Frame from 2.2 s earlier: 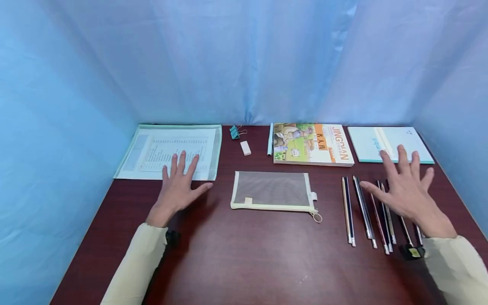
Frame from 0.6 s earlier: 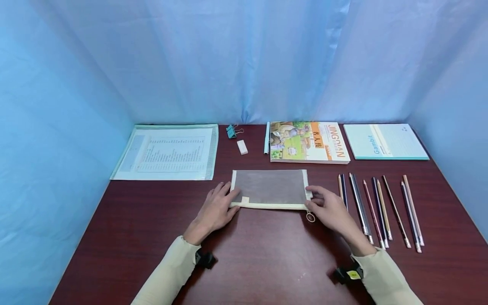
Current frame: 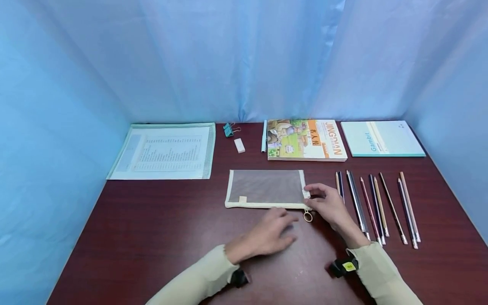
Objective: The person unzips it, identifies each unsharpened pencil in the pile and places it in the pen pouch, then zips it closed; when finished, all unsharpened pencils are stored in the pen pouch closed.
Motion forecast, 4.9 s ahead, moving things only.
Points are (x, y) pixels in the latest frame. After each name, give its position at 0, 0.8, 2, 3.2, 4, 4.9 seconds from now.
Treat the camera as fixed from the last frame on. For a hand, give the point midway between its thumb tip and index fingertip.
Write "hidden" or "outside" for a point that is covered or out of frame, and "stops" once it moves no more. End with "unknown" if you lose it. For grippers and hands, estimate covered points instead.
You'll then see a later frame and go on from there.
mesh zipper pen pouch: (267, 189) (267, 190) (265, 193) (266, 193) (264, 197) (246, 203)
left hand: (298, 224) (292, 213) (237, 207) (254, 206) (253, 211) (260, 207)
right hand: (307, 193) (308, 194) (306, 196) (306, 197) (312, 192) (416, 194)

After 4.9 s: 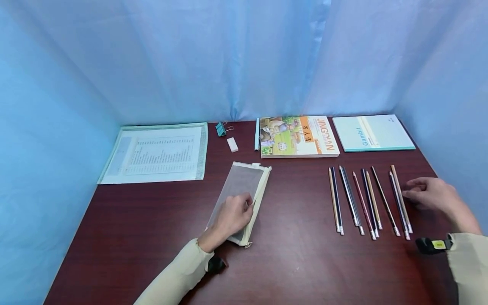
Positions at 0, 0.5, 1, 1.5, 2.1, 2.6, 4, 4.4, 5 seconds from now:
tan unsharpened pencil: (402, 198) (362, 201) (322, 203) (283, 205) (256, 202) (237, 196) hidden hidden hidden
black unsharpened pencil: (385, 201) (385, 201) (385, 201) (385, 201) (385, 201) (385, 201) hidden (387, 196) (332, 194)

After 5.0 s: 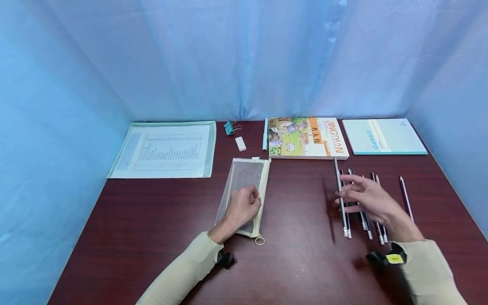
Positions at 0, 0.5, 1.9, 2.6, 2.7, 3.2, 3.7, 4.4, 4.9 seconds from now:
black unsharpened pencil: (341, 197) (283, 205) hidden hidden hidden hidden hidden hidden hidden
navy unsharpened pencil: (380, 208) (380, 208) (380, 208) (380, 208) (380, 208) (380, 208) (377, 205) (355, 194) (291, 208)
right hand: (342, 184) (286, 193) (288, 184) (379, 184) (380, 187) (382, 192) (379, 195) (357, 179) (292, 193)

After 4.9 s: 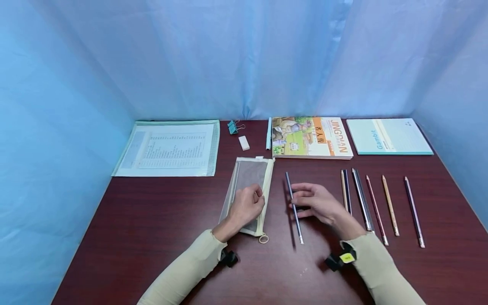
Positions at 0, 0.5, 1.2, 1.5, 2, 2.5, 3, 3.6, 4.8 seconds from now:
navy unsharpened pencil: (294, 208) (271, 196) hidden hidden hidden hidden hidden hidden hidden
dark green unsharpened pencil: (364, 204) (364, 204) (364, 204) (364, 204) (364, 204) (364, 204) (367, 204) (372, 203) (291, 206)
right hand: (296, 193) (274, 183) (282, 182) (324, 174) (373, 182) (371, 189) (370, 191) (372, 190) (291, 191)

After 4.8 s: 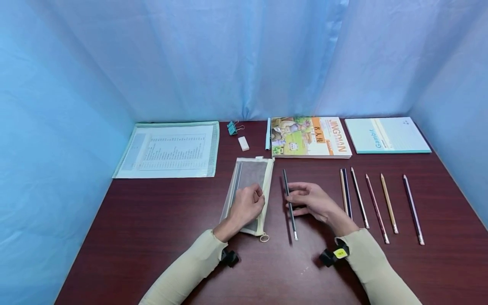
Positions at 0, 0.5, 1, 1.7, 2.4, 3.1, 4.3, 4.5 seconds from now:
dark green unsharpened pencil: (291, 205) (268, 198) (258, 197) hidden hidden hidden hidden hidden
navy unsharpened pencil: (348, 202) (348, 202) (348, 202) (348, 202) (348, 202) hidden (273, 202) (268, 200)
right hand: (291, 191) (273, 183) (274, 184) (351, 181) (353, 191) unknown

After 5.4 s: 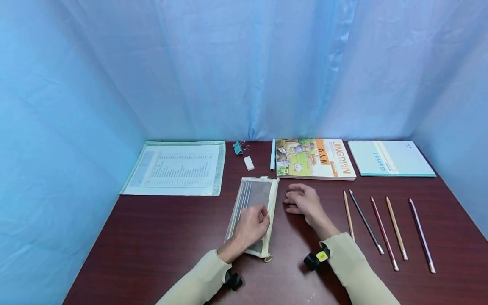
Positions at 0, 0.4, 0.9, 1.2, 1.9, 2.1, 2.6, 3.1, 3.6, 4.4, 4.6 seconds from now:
mesh zipper pen pouch: (252, 217) (253, 217) (251, 218) (253, 218) (251, 217) (249, 214) (260, 209) (269, 205) stops
left hand: (271, 217) (271, 217) (271, 221) (259, 233) (251, 254) (241, 247) (236, 226) (239, 214) (240, 210) (240, 212) (240, 215)
right hand: (291, 189) (284, 175) (282, 182) (282, 183) (282, 185) (287, 188) (304, 205) (313, 214) (286, 215) (243, 232) (249, 232)

